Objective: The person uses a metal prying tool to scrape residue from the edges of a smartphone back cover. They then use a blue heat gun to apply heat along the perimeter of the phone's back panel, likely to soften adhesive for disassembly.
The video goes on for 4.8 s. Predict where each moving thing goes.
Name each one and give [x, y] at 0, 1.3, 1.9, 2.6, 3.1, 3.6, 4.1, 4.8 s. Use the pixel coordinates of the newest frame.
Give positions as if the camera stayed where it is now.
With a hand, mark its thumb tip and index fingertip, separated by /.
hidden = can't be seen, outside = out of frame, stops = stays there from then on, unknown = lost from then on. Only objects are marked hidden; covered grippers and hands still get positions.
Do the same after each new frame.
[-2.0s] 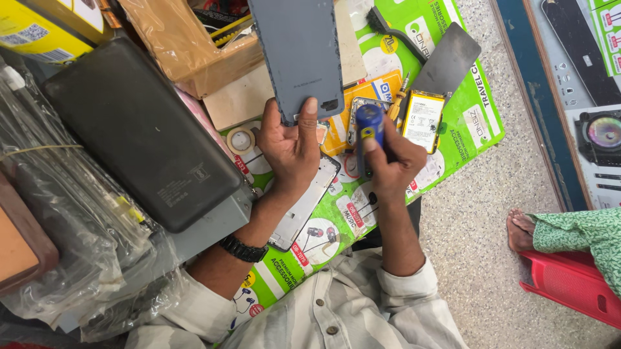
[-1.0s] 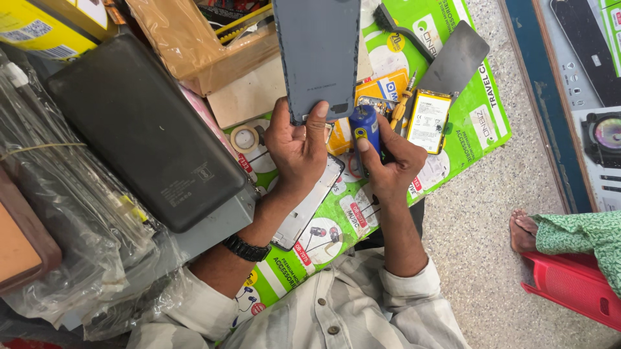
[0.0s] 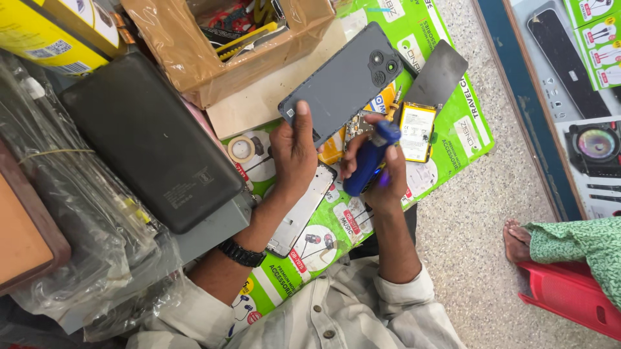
gray smartphone back cover: [342, 85] [350, 86] [349, 85] [355, 82] [357, 78] [353, 79] [353, 78] [356, 83]
blue cylindrical electric tool: [370, 159] [341, 170] [342, 169] [343, 168] stops
left hand: [302, 108]/[322, 124] [312, 111]/[316, 146] [319, 109]/[320, 137] [321, 110]/[323, 132] [319, 112]/[326, 126] [319, 111]/[324, 128] [319, 111]/[325, 129] [327, 113]/[326, 128]
right hand: [393, 149]/[368, 118] [336, 172]/[328, 147] [336, 171]/[330, 146] [338, 170]/[332, 144] [342, 167]/[337, 137] [343, 166]/[340, 137] stops

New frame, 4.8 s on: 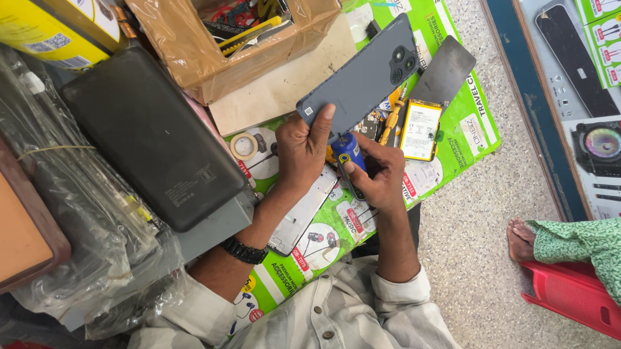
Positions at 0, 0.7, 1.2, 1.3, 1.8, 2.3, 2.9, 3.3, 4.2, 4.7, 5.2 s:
gray smartphone back cover: [361, 80] [365, 81] [358, 73] [353, 75] [354, 75] [354, 74] [350, 74] [345, 77] [341, 78] [345, 77] [350, 80]
blue cylindrical electric tool: [351, 165] [353, 165] [357, 166] [357, 166] [385, 165] [389, 155] [387, 154] [391, 158] [388, 182] [359, 170] [350, 165]
left hand: [331, 110]/[330, 125] [336, 112]/[336, 118] [326, 106]/[329, 122] [325, 106]/[328, 120] [321, 106]/[326, 125] [322, 104]/[327, 127] [318, 104]/[323, 131] [318, 104]/[317, 135] [317, 104]/[317, 131] [311, 107]/[321, 117] [318, 106]/[323, 117]
right hand: [346, 166]/[346, 136] [349, 166]/[347, 136] [354, 164]/[347, 140] [355, 164]/[347, 141] [408, 140]/[366, 134] [422, 135]/[376, 122] [424, 126]/[381, 107] [388, 145]/[386, 128] [414, 144]/[371, 151] [384, 152]/[342, 135] [344, 172]/[346, 139]

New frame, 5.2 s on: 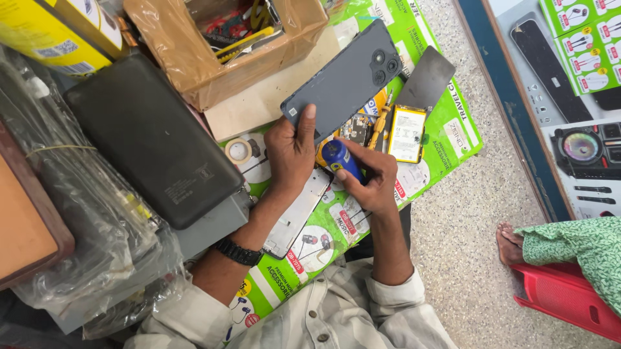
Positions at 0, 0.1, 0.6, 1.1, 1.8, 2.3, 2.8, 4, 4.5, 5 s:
blue cylindrical electric tool: [344, 165] [343, 163] [347, 160] [349, 159] [346, 160] [351, 157] [354, 159] [353, 158] [356, 157] [359, 157]
left hand: [313, 108]/[317, 120] [315, 109]/[319, 119] [321, 112]/[320, 124] [322, 113]/[323, 123] [321, 113]/[322, 119] [322, 114]/[323, 122] [324, 115]/[324, 125] stops
right hand: [339, 172]/[341, 140] [337, 171]/[341, 141] [340, 165]/[346, 138] [343, 162]/[350, 136] [344, 165]/[351, 138] [345, 163]/[352, 136] [346, 165]/[353, 138] [349, 160]/[357, 135] [351, 160]/[360, 135] [356, 158]/[366, 132]

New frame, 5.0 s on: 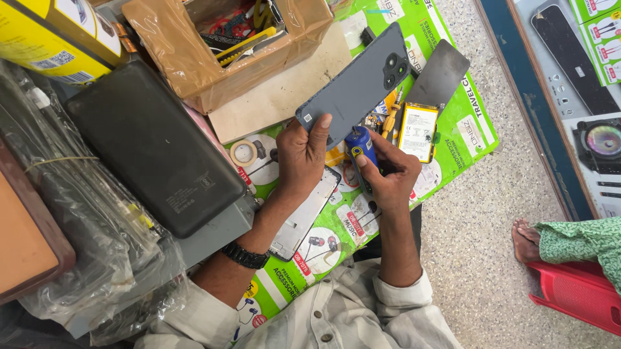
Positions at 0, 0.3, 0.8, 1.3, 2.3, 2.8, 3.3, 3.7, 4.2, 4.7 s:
gray smartphone back cover: [354, 87] [354, 88] [355, 89] [351, 94] [347, 99] [348, 100] [347, 100] [347, 100] [345, 102] [328, 87]
left hand: [328, 118]/[328, 130] [327, 118]/[329, 129] [327, 119]/[330, 129] [312, 118]/[323, 136] [292, 113]/[317, 128] [294, 113]/[311, 144] [294, 116]/[309, 147] [292, 116]/[316, 141] [291, 120]/[316, 140] [308, 110]/[319, 118]
right hand: [360, 158]/[371, 131] [359, 159]/[370, 133] [365, 157]/[376, 131] [359, 160]/[370, 133] [349, 166]/[360, 138] [349, 165]/[359, 139] [353, 163]/[366, 136] [353, 163]/[366, 136] [360, 159]/[373, 133] [370, 159]/[380, 134]

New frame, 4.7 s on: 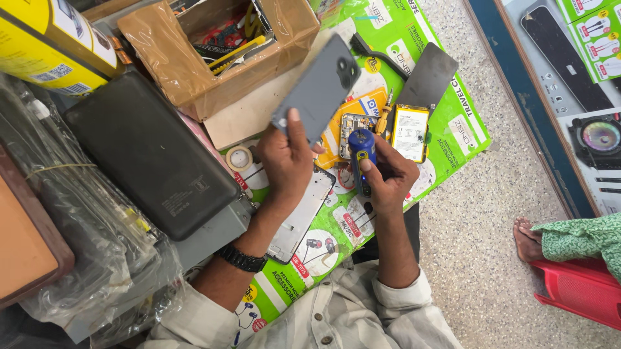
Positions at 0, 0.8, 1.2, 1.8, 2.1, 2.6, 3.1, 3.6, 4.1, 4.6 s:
gray smartphone back cover: [317, 90] [328, 82] stops
blue cylindrical electric tool: [364, 160] [368, 150] [369, 150] [376, 150] [381, 148] [380, 150] [382, 150] [388, 154] stops
left hand: [299, 114]/[311, 121] [345, 140]/[349, 117] [346, 136]/[349, 125] [349, 145]/[349, 133] [349, 148]/[350, 135] [347, 154]/[349, 135] [347, 151]/[344, 143] [349, 158]/[342, 156] [352, 164]/[342, 162] [347, 164]/[338, 162]
right hand: [363, 160]/[373, 135] [349, 157]/[376, 130] [351, 155]/[372, 134] [362, 159]/[371, 131] [369, 152]/[370, 132] [366, 152]/[368, 135] [367, 152]/[370, 135] [367, 155]/[365, 143] [361, 157]/[364, 141] [356, 162]/[360, 140]

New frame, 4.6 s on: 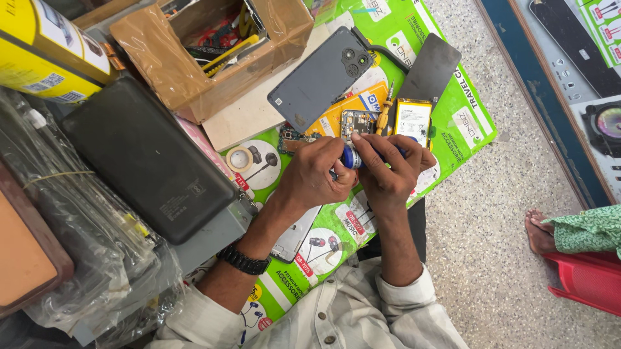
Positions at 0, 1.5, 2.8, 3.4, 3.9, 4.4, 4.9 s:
blue cylindrical electric tool: [380, 152] [383, 150] [379, 150] [397, 147] [396, 153] stops
left hand: [343, 162]/[334, 159] [349, 153]/[349, 135] [346, 156]/[346, 135] [350, 156]/[349, 146] [350, 159]/[340, 159] [356, 160]/[353, 149] [354, 157]/[356, 147]
right hand: [353, 158]/[356, 136] [362, 155]/[369, 126] [361, 155]/[368, 127] [375, 150]/[369, 130] [365, 149]/[374, 137] [367, 150]/[383, 132] [372, 154]/[386, 129]

